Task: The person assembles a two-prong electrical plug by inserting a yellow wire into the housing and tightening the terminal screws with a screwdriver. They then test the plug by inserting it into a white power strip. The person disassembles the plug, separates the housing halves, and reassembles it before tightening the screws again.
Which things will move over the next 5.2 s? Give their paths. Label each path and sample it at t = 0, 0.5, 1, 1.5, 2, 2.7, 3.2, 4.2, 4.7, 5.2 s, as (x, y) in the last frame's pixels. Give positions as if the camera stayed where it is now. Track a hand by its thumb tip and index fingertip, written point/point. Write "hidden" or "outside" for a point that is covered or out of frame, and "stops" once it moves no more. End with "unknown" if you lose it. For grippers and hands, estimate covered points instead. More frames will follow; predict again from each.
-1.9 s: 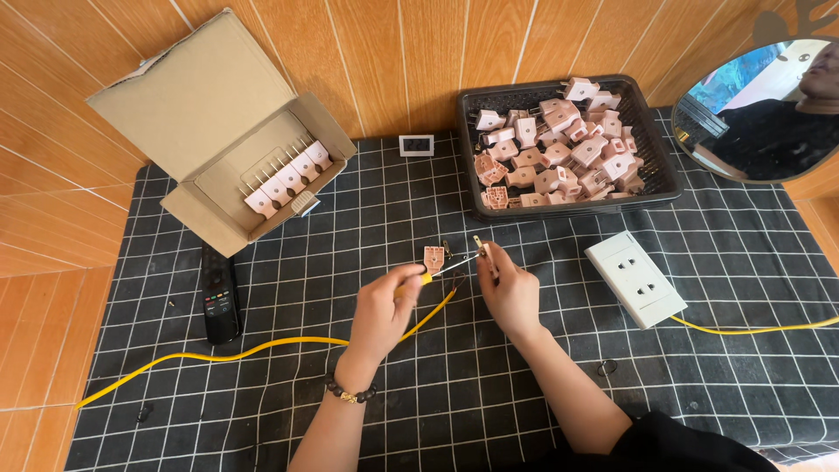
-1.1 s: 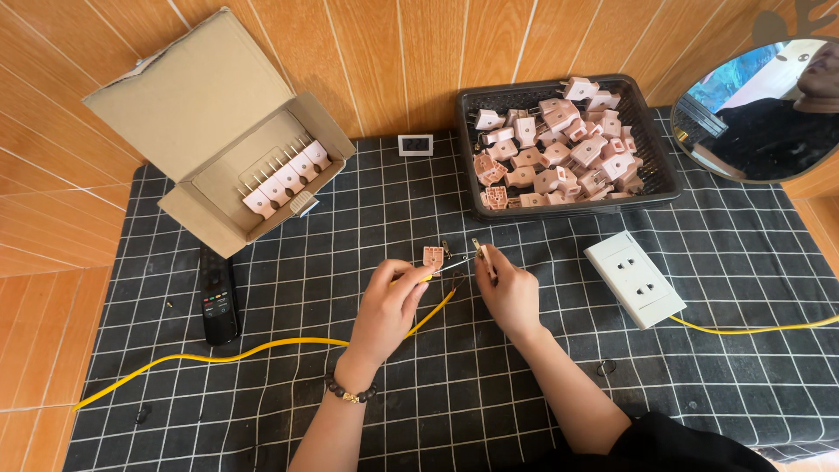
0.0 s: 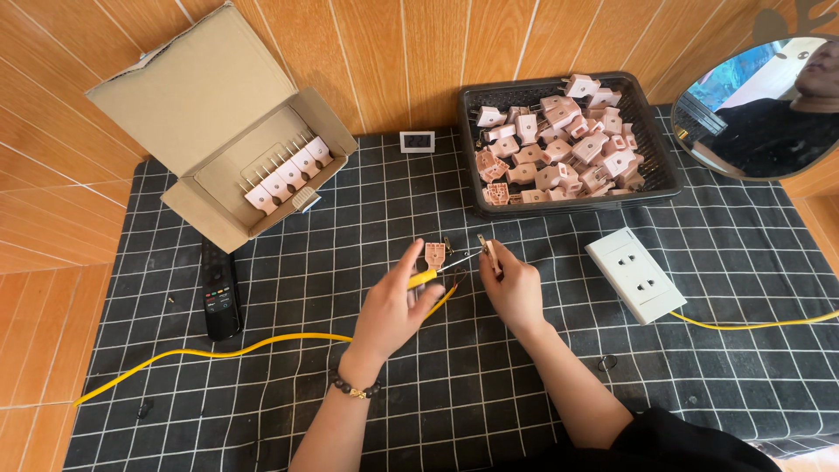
yellow-handled screwdriver: (433, 274) (425, 266) (385, 256) stops
pink plug half with prongs: (492, 256) (492, 254) (466, 258) (470, 262) (460, 263) (456, 275) (462, 269) (455, 286) (453, 284) (455, 278)
pink plug cover half: (435, 254) (435, 254) (435, 254) (435, 254) (410, 256) stops
small metal plug prong: (448, 244) (448, 244) (448, 244) (448, 244) (448, 244) (438, 258) (431, 268) (435, 268) stops
left hand: (439, 289)/(422, 245) (416, 274)/(421, 248) (379, 259)/(369, 241) (393, 265)/(393, 246) (419, 279)/(419, 269) (418, 277)/(431, 259) (420, 272)/(429, 261) (430, 283)/(438, 281) (429, 281)/(438, 279) (394, 270)/(401, 256)
right hand: (482, 259)/(488, 244) (482, 253)/(486, 246) (469, 252)/(457, 263) (473, 254)/(459, 264) (462, 260)/(450, 261) (457, 266)/(442, 276) (462, 265)/(448, 275) (442, 305)/(439, 287) (442, 293)/(437, 289) (445, 285)/(442, 290)

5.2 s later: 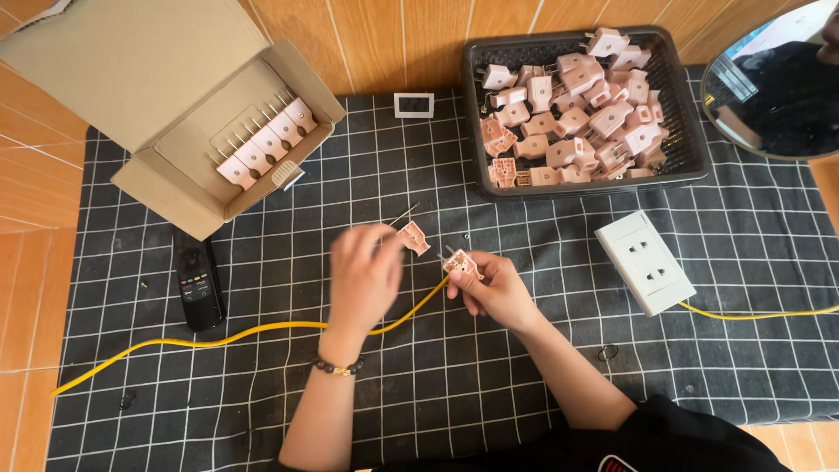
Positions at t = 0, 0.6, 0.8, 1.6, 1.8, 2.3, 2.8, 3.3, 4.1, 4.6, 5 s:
yellow-handled screwdriver: (388, 226) (383, 224) (376, 227) (416, 263) (418, 263) (418, 262) (426, 258) (425, 257) (423, 265) (379, 231) (353, 233)
pink plug half with prongs: (461, 265) (487, 244) (488, 243) (490, 240) (490, 238) (487, 245) (489, 243) (492, 241) (488, 249) (485, 247) (505, 235)
small metal plug prong: (446, 261) (480, 233) (478, 232) hidden hidden hidden hidden hidden hidden hidden hidden
left hand: (395, 254)/(403, 240) (368, 246)/(370, 225) (374, 240)/(367, 224) (416, 268)/(421, 257) (415, 268)/(422, 257) (412, 263)/(415, 265) (422, 264)/(430, 252) (415, 261)/(395, 221) (419, 273)/(404, 232) (376, 240)/(367, 223) (356, 241)/(351, 223)
right hand: (450, 272)/(447, 277) (480, 243)/(471, 243) (479, 245)/(472, 241) (484, 245)/(479, 231) (482, 244)/(479, 231) (480, 251)/(482, 234) (480, 248)/(484, 231) (486, 249)/(484, 242) (481, 255)/(483, 240) (479, 252)/(476, 245) (498, 238)/(496, 227)

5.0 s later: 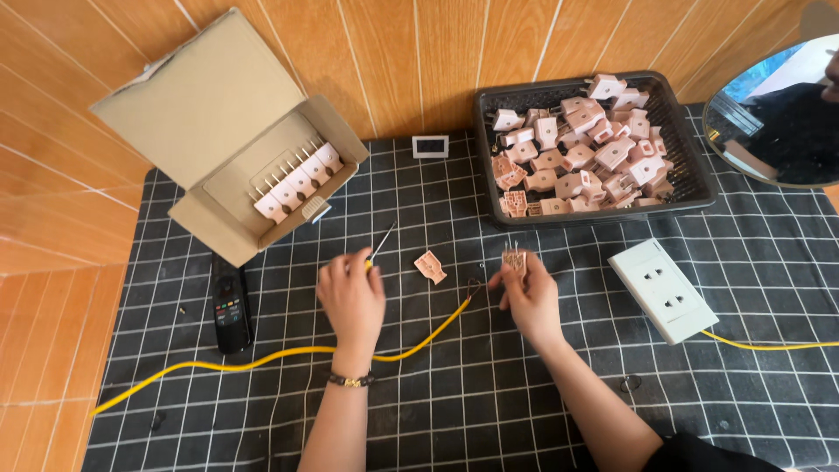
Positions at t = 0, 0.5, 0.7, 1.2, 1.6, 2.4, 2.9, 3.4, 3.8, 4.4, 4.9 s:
pink plug half with prongs: (515, 264) (506, 264) (503, 268) (496, 274) (494, 277) (496, 275) (488, 279) (489, 285) (483, 284) (476, 286) (476, 284)
pink plug cover half: (430, 267) (430, 267) (425, 277) (442, 278) (456, 281) (417, 304) (430, 283) (461, 296) (460, 294) (466, 295) (466, 287)
left hand: (373, 271)/(369, 253) (441, 292)/(442, 269) (439, 292)/(433, 279) (452, 296)/(449, 277) (461, 302)/(454, 287) (424, 311)/(426, 284) (426, 294)/(427, 275) (469, 318)/(469, 291) (468, 312)/(465, 292) (471, 313)/(469, 292) (469, 304)/(471, 287)
right hand: (508, 266)/(506, 256) (500, 267)/(491, 258) (497, 270)/(488, 260) (490, 272)/(478, 264) (492, 276)/(476, 267) (492, 275)/(480, 264) (482, 278)/(472, 266) (466, 292)/(472, 271) (479, 282)/(470, 269) (489, 279)/(455, 263) (494, 279)/(463, 263)

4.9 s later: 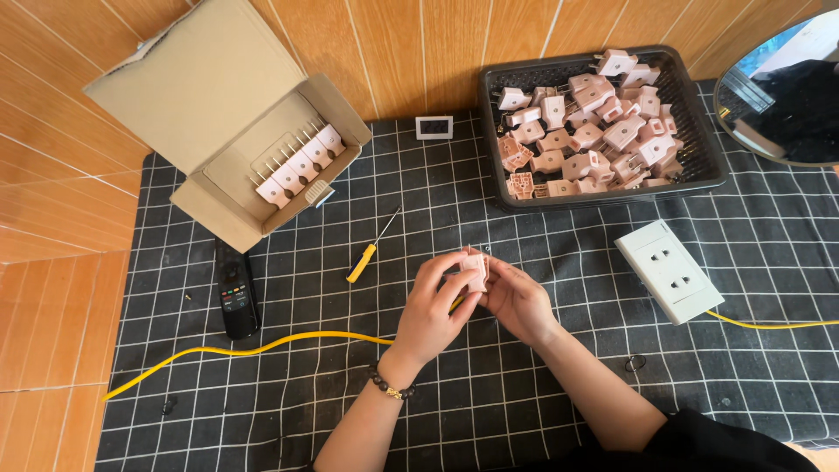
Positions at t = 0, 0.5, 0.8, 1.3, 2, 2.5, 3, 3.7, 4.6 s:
pink plug half with prongs: (482, 269) (483, 267) (489, 264) (504, 264) (505, 263) (512, 257) (517, 257) (492, 263) (475, 279)
pink plug cover half: (473, 273) (478, 270) (485, 265) (502, 265) (503, 264) (512, 259) (517, 258) (492, 265) (469, 279)
left hand: (477, 290)/(478, 273) (482, 286)/(484, 269) (485, 285)/(486, 265) (473, 289)/(472, 259) (467, 286)/(467, 271) (427, 269)/(426, 246) (432, 272)/(432, 263) (430, 270)/(434, 263) (465, 291)/(466, 289)
right hand: (501, 264)/(469, 248) (492, 270)/(468, 248) (479, 282)/(468, 257) (500, 265)/(487, 250) (503, 263)/(490, 251) (510, 257)/(497, 246) (515, 256)/(505, 245) (487, 268)/(483, 256) (464, 297)/(469, 272)

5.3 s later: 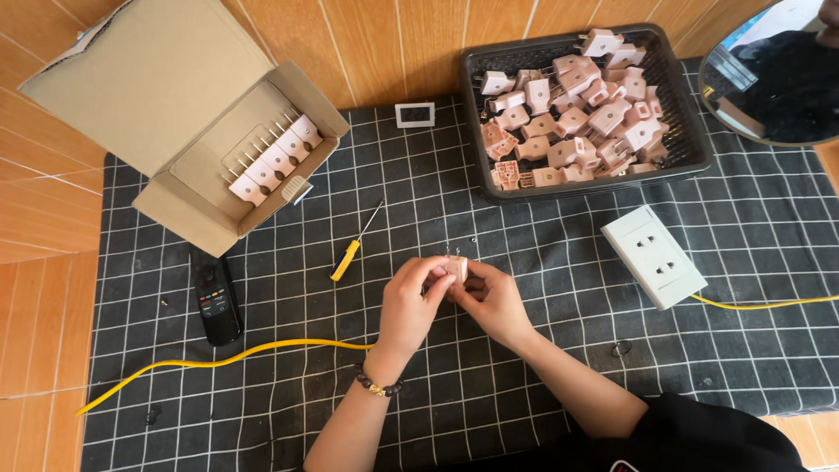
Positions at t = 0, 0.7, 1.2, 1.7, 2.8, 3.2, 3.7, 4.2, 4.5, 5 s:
pink plug half with prongs: (459, 269) (462, 269) (463, 270) (445, 265) (458, 271) (466, 273) (453, 262) (440, 257) (447, 262) (461, 274)
pink plug cover half: (454, 269) (457, 269) (460, 270) (443, 266) (456, 272) (462, 275) (450, 263) (437, 258) (444, 264) (459, 275)
left hand: (452, 277)/(449, 262) (457, 280)/(455, 277) (457, 281)/(453, 279) (447, 269)/(438, 248) (462, 273)/(454, 254) (464, 276)/(459, 259) (446, 264)/(445, 253) (431, 259)/(436, 249) (438, 264)/(441, 256) (453, 274)/(457, 264)
right hand: (442, 289)/(450, 260) (447, 288)/(450, 263) (450, 287)/(452, 261) (456, 287)/(454, 256) (463, 268)/(460, 269) (470, 262)/(459, 265) (476, 260)/(474, 251) (476, 252)/(476, 247) (473, 252)/(475, 250) (465, 272)/(469, 247)

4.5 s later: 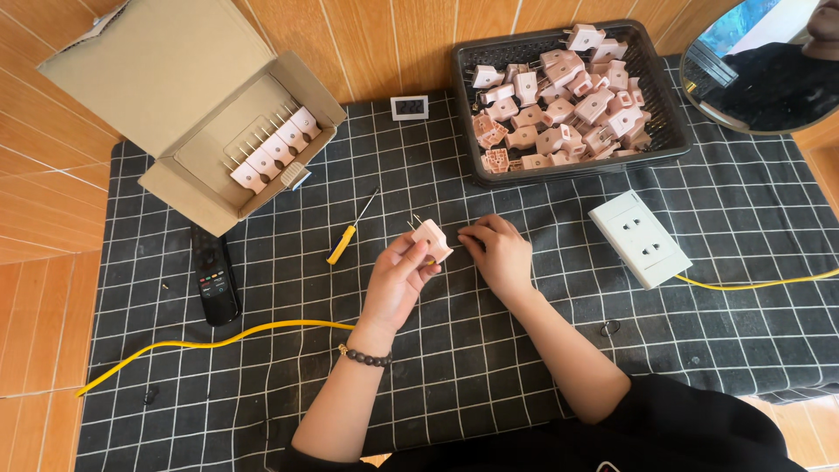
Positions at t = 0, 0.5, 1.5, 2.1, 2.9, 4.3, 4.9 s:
yellow-handled screwdriver: (353, 228) (353, 228) (353, 228) (353, 228) (353, 228) (357, 226) (422, 247)
pink plug half with prongs: (434, 240) (449, 252) (454, 258) (447, 244) (455, 261) (474, 219) (488, 214)
pink plug cover half: (431, 241) (446, 254) (450, 258) (447, 248) (451, 261) (474, 222) (486, 215)
left hand: (425, 241)/(428, 234) (441, 252)/(445, 244) (447, 256)/(448, 244) (445, 252)/(439, 240) (446, 256)/(451, 244) (352, 247)/(351, 228) (423, 254)/(418, 243)
right hand: (462, 236)/(464, 235) (454, 254)/(457, 231) (460, 251)/(477, 236) (447, 264)/(467, 222) (460, 257)/(455, 225) (470, 235)/(478, 212) (480, 227)/(491, 205)

